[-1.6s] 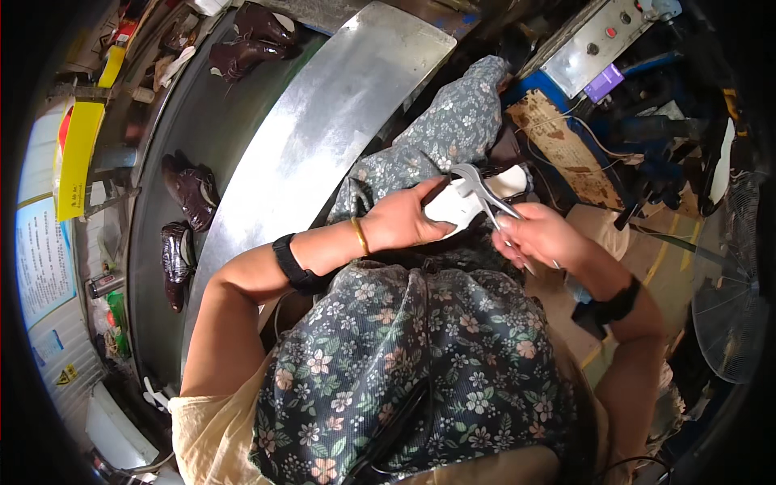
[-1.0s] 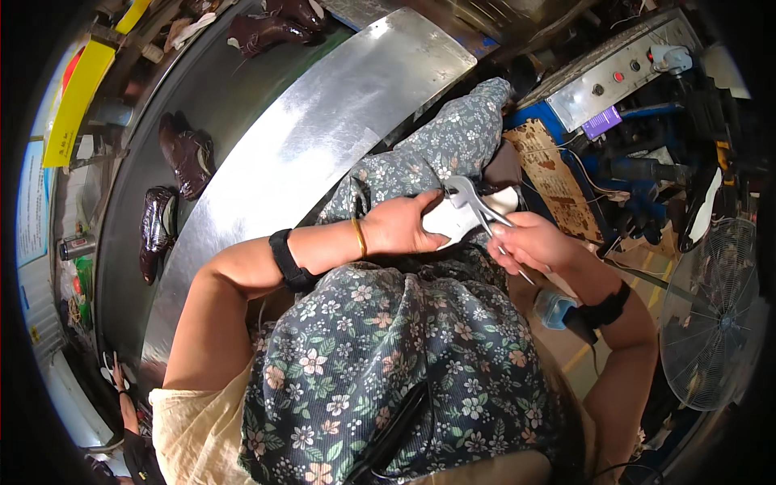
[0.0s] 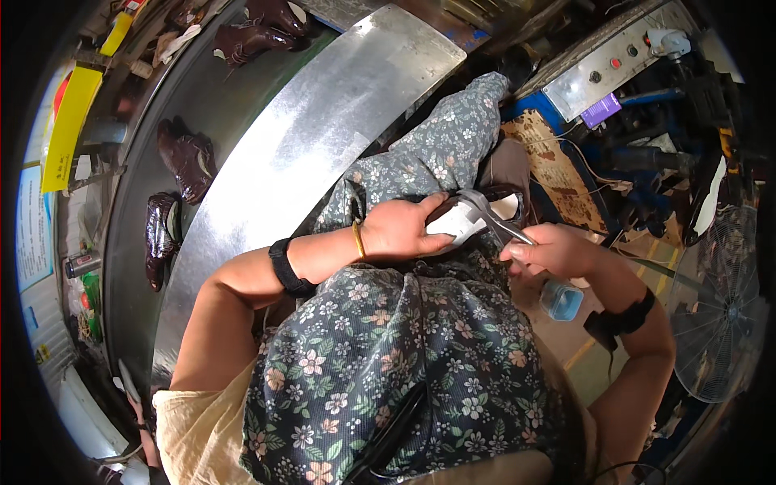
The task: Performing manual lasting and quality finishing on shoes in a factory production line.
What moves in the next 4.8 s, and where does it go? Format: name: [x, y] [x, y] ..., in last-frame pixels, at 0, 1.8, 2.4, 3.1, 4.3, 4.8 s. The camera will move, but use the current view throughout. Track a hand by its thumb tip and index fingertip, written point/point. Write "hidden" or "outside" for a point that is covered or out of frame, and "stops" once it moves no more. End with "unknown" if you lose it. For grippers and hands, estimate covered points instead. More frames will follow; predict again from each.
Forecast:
metal lasting pliers: [492, 219] [522, 244] [490, 202] [462, 56] hidden [383, 69]
brown shoe with white insole: [470, 217] [449, 230] [455, 219] [338, 87] [334, 105] [334, 105]
brown shoe with white insole: [704, 200] [704, 200] [704, 200] [704, 200] [611, 145] [450, 200]
left hand: [448, 242]/[442, 196] [469, 223]/[463, 204] [441, 247]/[453, 193] [358, 175]/[343, 111] [505, 116]/[522, 103] [465, 145]/[477, 156]
right hand: [512, 248]/[506, 259] [505, 277]/[501, 280] [484, 239]/[486, 250] [453, 88]/[462, 91] [559, 214]/[635, 193] [513, 219]/[460, 133]

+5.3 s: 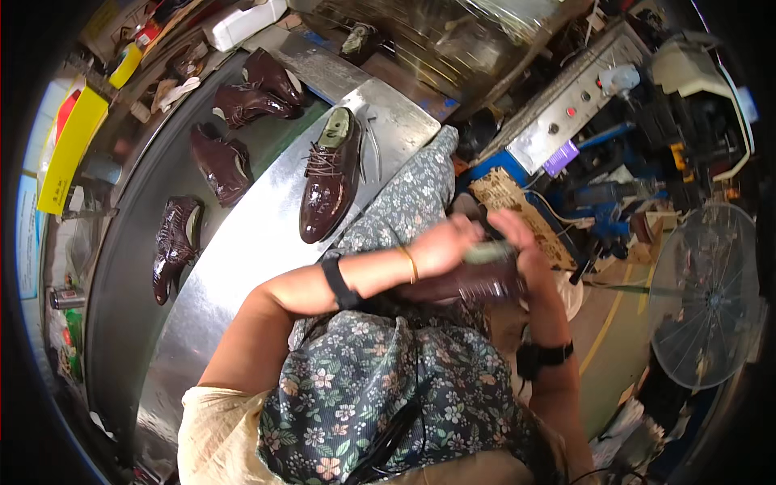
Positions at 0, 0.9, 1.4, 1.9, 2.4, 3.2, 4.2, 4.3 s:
brown shoe with white insole: [330, 173] [344, 174] [673, 194] [667, 193] [680, 204] [680, 182] stops
brown shoe with white insole: [470, 274] [395, 58] stops
brown shoe with white insole: [221, 162] [221, 162] [221, 162] [221, 162] [221, 162] [223, 143] [440, 221] [442, 218]
left hand: [472, 242]/[476, 236] [318, 161]/[308, 152] [372, 245]/[375, 227] [402, 266]/[406, 249] [324, 191]/[317, 176] [201, 124]/[199, 124] [441, 198]/[430, 159] [439, 199]/[428, 159]
right hand: [502, 261]/[486, 228] [360, 187]/[364, 146] [654, 211]/[678, 193] [638, 198]/[664, 185] [659, 210]/[674, 195] [599, 178]/[603, 162] [444, 178]/[443, 155] [442, 179]/[441, 156]

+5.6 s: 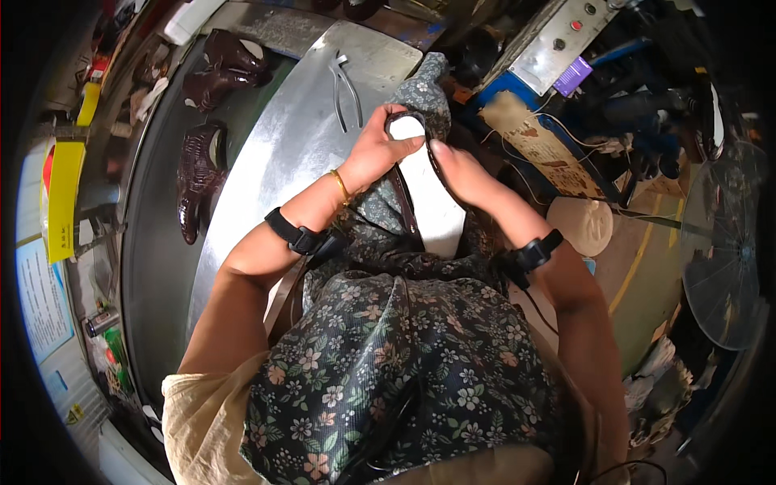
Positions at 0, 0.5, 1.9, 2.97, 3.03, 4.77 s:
brown shoe with white insole: [712, 121] [712, 121] [712, 121] [542, 87] [447, 105] [388, 2]
brown shoe with white insole: [424, 188] [401, 174] [403, 178] [275, 136] [275, 136] [728, 147]
left hand: [419, 138]/[406, 113] [356, 114]/[370, 121] [408, 177]/[397, 150] [387, 109]/[415, 101] [369, 82]/[414, 78] [360, 174]/[365, 162]
right hand: [437, 153]/[437, 154] [414, 154]/[404, 144] [428, 71]/[396, 87] [523, 157]/[568, 113] [461, 184]/[493, 125] [694, 151]/[718, 138]

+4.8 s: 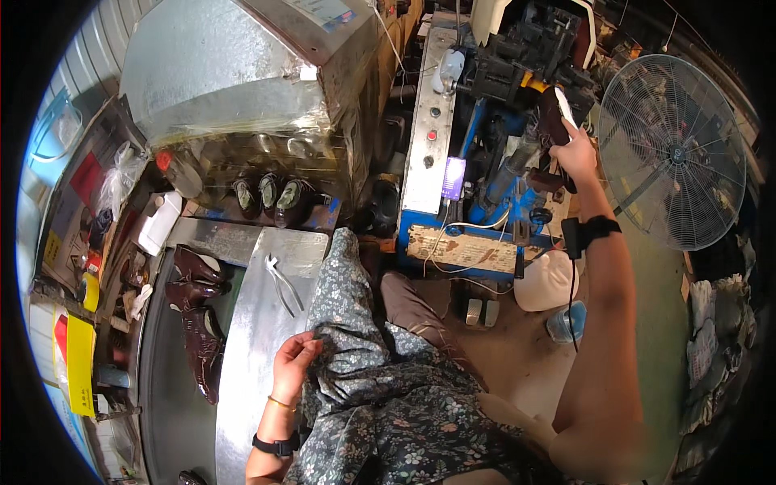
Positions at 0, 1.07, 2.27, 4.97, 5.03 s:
brown shoe with white insole: [558, 121] [534, 114] [542, 156] stops
brown shoe with white insole: [204, 349] [201, 340] [340, 347] [346, 334] [338, 334]
left hand: [312, 345]/[314, 335] [213, 356]/[188, 352] [340, 301]/[317, 270] [305, 269]/[316, 304] [313, 261]/[318, 291]
right hand: [555, 152]/[566, 117] [539, 135]/[545, 110] [319, 286]/[317, 273] [341, 254]/[348, 275] [330, 252]/[339, 263]

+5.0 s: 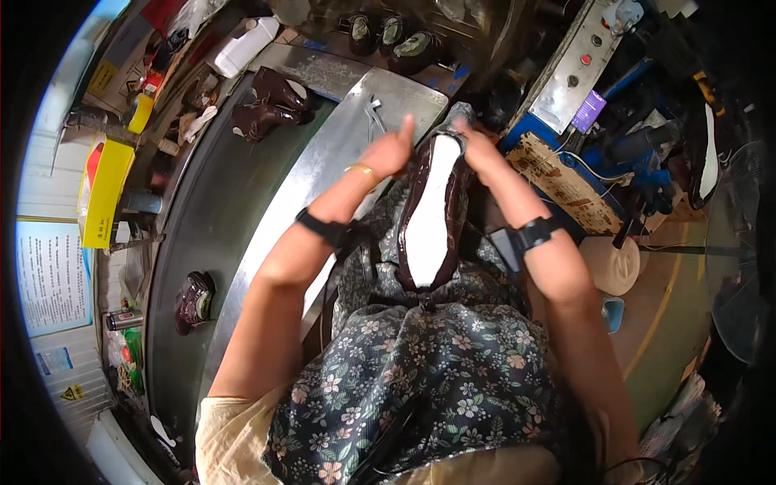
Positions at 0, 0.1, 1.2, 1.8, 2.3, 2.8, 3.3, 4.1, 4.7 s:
brown shoe with white insole: [703, 155] [703, 155] [695, 125] [393, 214] [478, 113] [429, 59] stops
brown shoe with white insole: [433, 212] [424, 208] [321, 173] [321, 173] [328, 168] [337, 160] [330, 162] [704, 129] [691, 120]
left hand: [410, 124]/[406, 167] [422, 120]/[412, 154] [368, 240]/[376, 215] [406, 173]/[414, 169] [341, 210]/[310, 187] [367, 227]/[332, 189] [341, 192]/[334, 183] [398, 244]/[400, 220] [415, 258]/[421, 233]
right hand: [455, 125]/[451, 150] [443, 118]/[446, 133] [681, 139]/[703, 122] [490, 215]/[477, 155] [530, 134]/[517, 130] [427, 85]/[448, 70] [388, 197]/[385, 176] [697, 148]/[708, 126] [665, 134]/[686, 110]

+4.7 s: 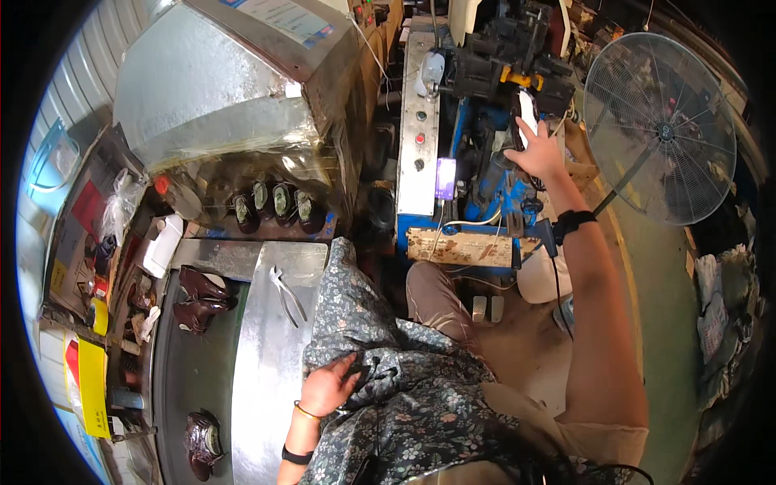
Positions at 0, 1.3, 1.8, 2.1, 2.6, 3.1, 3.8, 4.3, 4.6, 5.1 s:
brown shoe with white insole: [525, 125] [533, 106] stops
brown shoe with white insole: [199, 314] [193, 338] [328, 350] [360, 351] [354, 341] [356, 338] [356, 347] [356, 346] [352, 352] [339, 342]
left hand: [357, 379]/[352, 358] [198, 361]/[206, 356] [273, 348]/[286, 339] [312, 290]/[336, 291] [336, 305]/[319, 290] [324, 310]/[314, 293] [336, 319]/[326, 305] [330, 316]/[315, 304] [336, 354]/[322, 343] [309, 311]/[309, 324]
right hand: [511, 156]/[519, 120] [490, 119]/[485, 102] [281, 307]/[277, 292] [314, 315]/[314, 304] [371, 330]/[366, 310] [375, 309]/[369, 301] [346, 322]/[359, 321] [352, 332]/[349, 324] [349, 339]/[347, 322] [332, 327]/[344, 303]

